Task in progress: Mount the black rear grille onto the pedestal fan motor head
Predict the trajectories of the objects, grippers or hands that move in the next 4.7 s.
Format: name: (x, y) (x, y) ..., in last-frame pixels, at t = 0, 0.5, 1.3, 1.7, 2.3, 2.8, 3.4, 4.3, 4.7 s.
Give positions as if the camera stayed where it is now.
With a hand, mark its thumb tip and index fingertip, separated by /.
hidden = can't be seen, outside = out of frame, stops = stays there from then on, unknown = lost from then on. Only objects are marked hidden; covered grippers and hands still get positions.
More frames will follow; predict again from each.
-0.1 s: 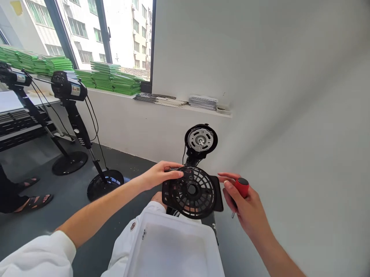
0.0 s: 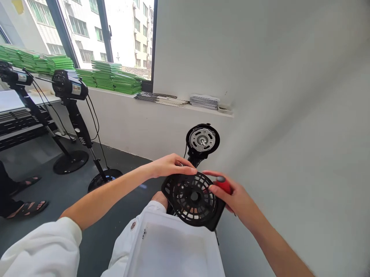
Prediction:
black plastic rear grille: (194, 198) (204, 158) (208, 139) (208, 139) (206, 138) (207, 139) (209, 138) (204, 137) (204, 137)
red-handled screwdriver: (223, 187) (240, 173) (226, 151) (218, 153) (224, 154) (226, 154) (228, 152) (204, 226) (148, 236)
left hand: (197, 171)/(196, 172) (193, 156)/(190, 149) (192, 131)/(192, 135) (194, 135)/(195, 124) (193, 131)/(195, 124) (198, 130)/(199, 124) (200, 129)/(202, 124) (145, 177)/(149, 169) (143, 215)/(146, 208)
right hand: (207, 184)/(203, 178) (215, 161)/(217, 166) (214, 142)/(222, 134) (208, 148)/(217, 139) (211, 146)/(220, 134) (213, 145)/(219, 136) (215, 144)/(220, 136) (195, 216)/(191, 216) (145, 238)/(146, 232)

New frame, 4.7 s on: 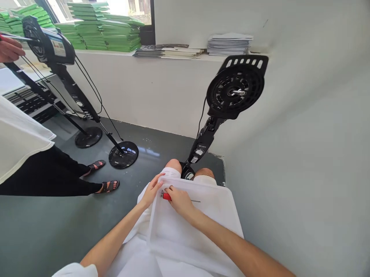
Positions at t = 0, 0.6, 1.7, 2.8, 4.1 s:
black plastic rear grille: (236, 88) (236, 88) (243, 94) (237, 96) (229, 89)
red-handled screwdriver: (168, 196) (185, 196) (274, 94) (269, 99) (238, 219)
left hand: (162, 181)/(165, 175) (166, 175)/(169, 168) (232, 81)/(237, 63) (233, 76)/(231, 63) (162, 183)/(163, 183)
right hand: (166, 198)/(166, 193) (181, 191)/(180, 194) (254, 88)/(260, 97) (255, 88)/(262, 83) (226, 209)/(224, 211)

